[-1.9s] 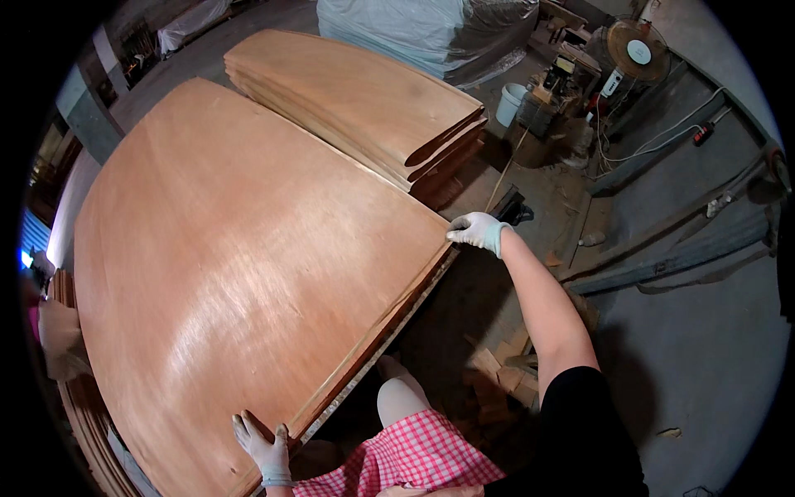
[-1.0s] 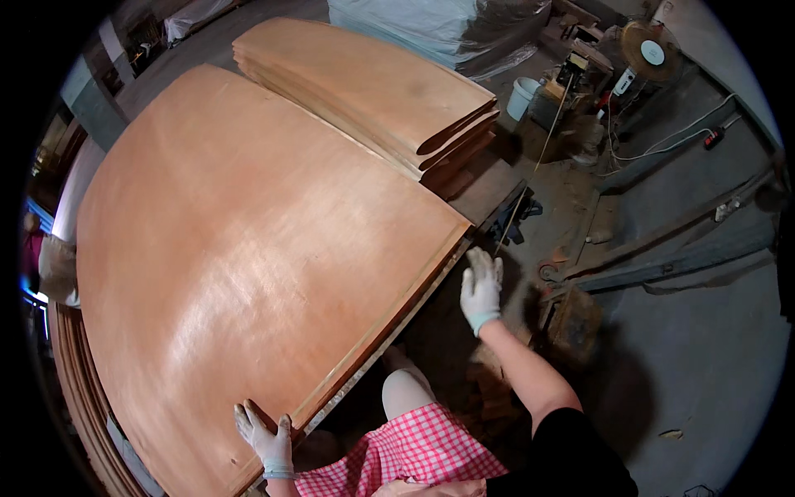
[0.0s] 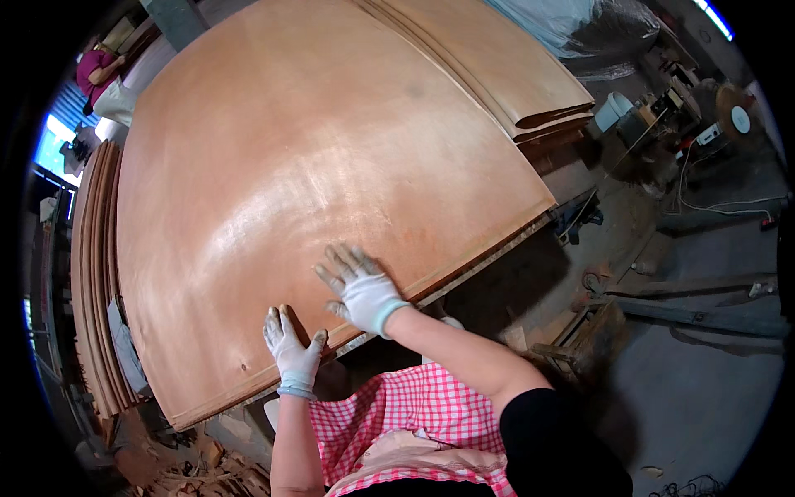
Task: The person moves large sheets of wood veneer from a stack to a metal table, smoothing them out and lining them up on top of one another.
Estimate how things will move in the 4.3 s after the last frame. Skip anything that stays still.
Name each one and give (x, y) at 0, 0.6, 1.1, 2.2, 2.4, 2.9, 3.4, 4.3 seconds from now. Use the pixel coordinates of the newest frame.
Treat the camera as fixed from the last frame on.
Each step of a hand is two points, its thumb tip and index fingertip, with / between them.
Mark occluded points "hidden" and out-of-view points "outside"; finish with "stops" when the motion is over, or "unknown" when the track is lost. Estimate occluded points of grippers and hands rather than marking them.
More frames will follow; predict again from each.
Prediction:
left hand: (318, 335)/(278, 308) (302, 334)/(262, 317) (253, 347)/(220, 343) (172, 406)/(168, 417) (189, 371)/(170, 376) (266, 341)/(240, 326) (265, 341)/(237, 327) (270, 334)/(244, 322)
right hand: (331, 302)/(325, 263) (358, 275)/(360, 237) (330, 307)/(321, 273) (344, 298)/(332, 267) (344, 298)/(334, 266) (300, 318)/(296, 284) (331, 290)/(333, 257) (347, 282)/(351, 248)

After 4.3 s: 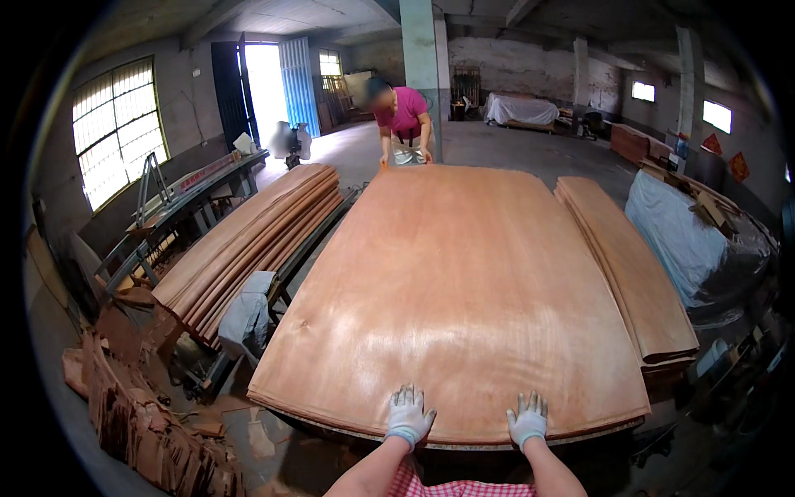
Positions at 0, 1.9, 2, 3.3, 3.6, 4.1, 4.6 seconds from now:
large reddish-brown wood veneer sheet: (457, 273) (457, 273) (457, 273) (457, 273) (457, 273) (457, 273) (320, 298)
left hand: (433, 409)/(418, 389) (510, 424)/(508, 401) (512, 424)/(510, 401) (295, 456)/(289, 452) (307, 459)/(303, 457) (282, 449)/(277, 445) (263, 436)/(256, 432)
right hand: (509, 411)/(522, 393) (614, 391)/(629, 381) (615, 394)/(629, 386) (500, 429)/(507, 405) (371, 415)/(367, 392) (307, 404)/(302, 389) (274, 362)/(273, 367)

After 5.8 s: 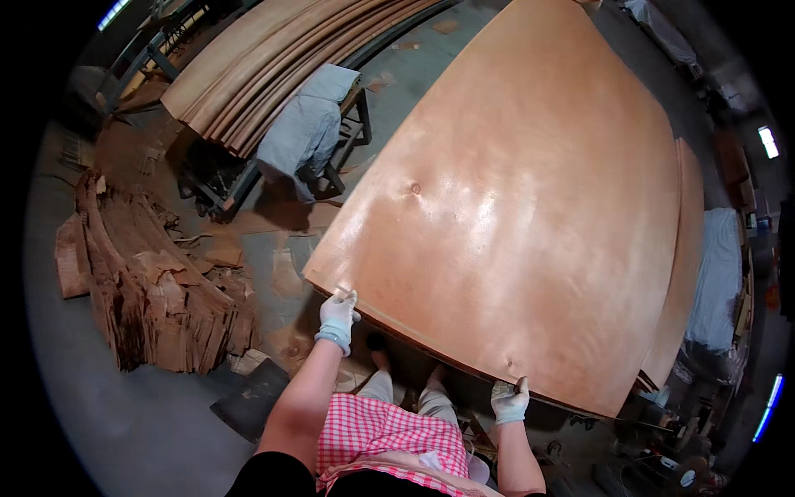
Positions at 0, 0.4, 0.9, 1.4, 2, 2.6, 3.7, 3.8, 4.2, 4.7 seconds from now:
large reddish-brown wood veneer sheet: (528, 199) (529, 200) (521, 193) (500, 192) (470, 189) (463, 188) (472, 190) (474, 188) (463, 192) (486, 204)
left hand: (353, 289)/(353, 299) (377, 299)/(377, 307) (373, 293)/(373, 305) (377, 294)/(381, 302) (373, 301)/(369, 306) (359, 309)/(334, 299) (365, 301)/(330, 289) (366, 301)/(330, 289) (364, 297)/(334, 286) (374, 290)/(371, 308)
right hand: (528, 377)/(518, 369) (535, 375)/(529, 371) (533, 371)/(521, 372) (388, 269)/(384, 260) (368, 240)/(363, 240) (366, 241)/(356, 235) (378, 247)/(364, 241) (378, 247)/(364, 242) (371, 245)/(360, 241) (451, 379)/(429, 374)

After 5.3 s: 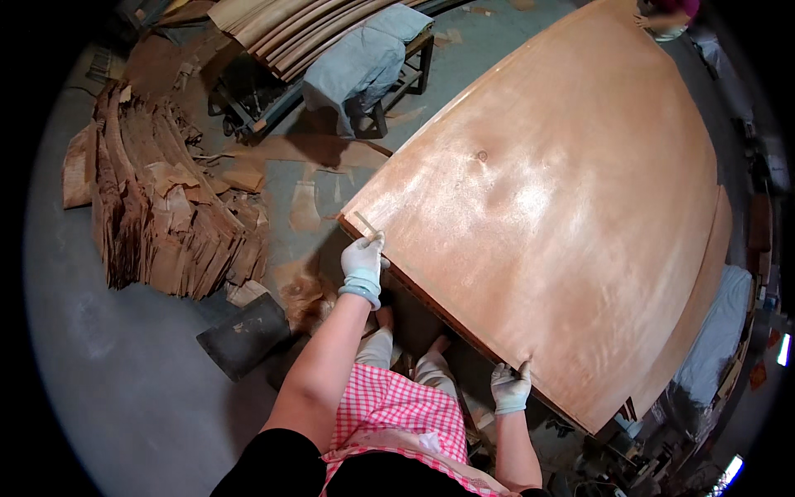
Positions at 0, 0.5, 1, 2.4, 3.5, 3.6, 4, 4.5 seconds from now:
large reddish-brown wood veneer sheet: (571, 193) (568, 189) (559, 175) (537, 163) (579, 205) (575, 202) (571, 196) (560, 184)
left hand: (383, 233)/(383, 237) (390, 241)/(388, 257) (393, 240)/(393, 247) (404, 247)/(395, 245) (374, 227)/(373, 230) (377, 233)/(377, 242) (387, 238)/(390, 250) (399, 248)/(393, 261)
right hand: (530, 361)/(521, 357) (530, 356)/(520, 357) (446, 283)/(444, 281) (411, 216)/(393, 207) (537, 376)/(531, 371) (540, 376)/(534, 373) (544, 376)/(535, 368) (499, 332)/(490, 344)

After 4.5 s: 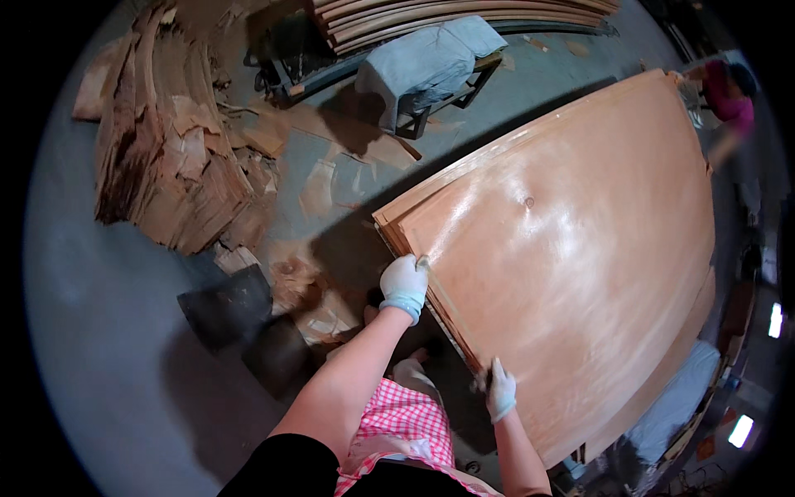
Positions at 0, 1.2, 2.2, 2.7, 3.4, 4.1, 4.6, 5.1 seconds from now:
large reddish-brown wood veneer sheet: (590, 242) (583, 223) (575, 230) (574, 227) (580, 231) (576, 226) (594, 252) (583, 278)
left hand: (426, 259)/(415, 269) (435, 264)/(429, 258) (429, 246)/(419, 250) (432, 255)/(424, 251) (421, 258)/(403, 242) (414, 237)/(409, 231) (460, 281)/(440, 280) (444, 261)/(444, 252)
right hand: (496, 359)/(484, 369) (459, 234)/(451, 226) (430, 214)/(415, 189) (433, 213)/(425, 196) (441, 213)/(439, 208) (451, 222)/(444, 213) (496, 256)/(494, 231) (534, 440)/(520, 410)

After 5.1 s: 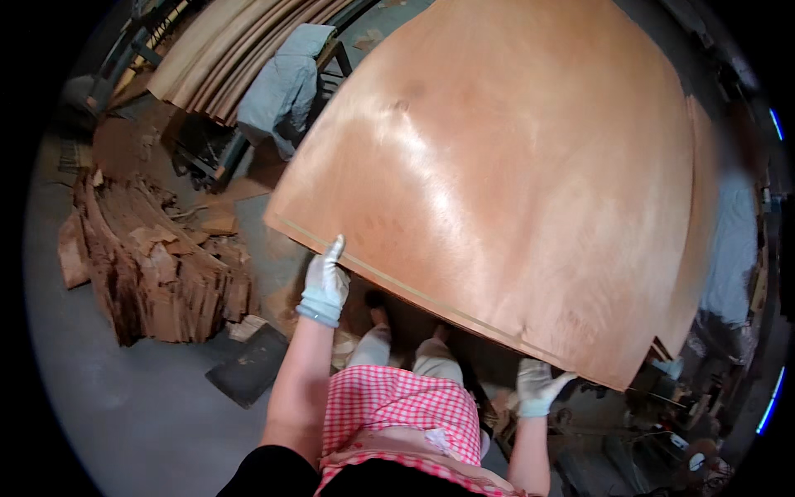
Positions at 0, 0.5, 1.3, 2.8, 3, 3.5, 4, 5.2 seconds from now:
large reddish-brown wood veneer sheet: (503, 168) (518, 161) (493, 129) (434, 123) (449, 131) (438, 130) (423, 123) (443, 115)
left hand: (335, 234)/(344, 227) (345, 244)/(348, 248) (366, 249)/(369, 267) (348, 243)/(334, 238) (342, 237)/(345, 248) (346, 246)/(348, 252) (342, 242)/(335, 243) (325, 226)/(335, 233)
right hand: (572, 367)/(541, 341) (558, 351)/(549, 348) (494, 318)/(492, 332) (343, 198)/(334, 199) (331, 199)/(319, 199) (335, 205)/(324, 204) (338, 207)/(330, 209) (320, 211)/(328, 198)

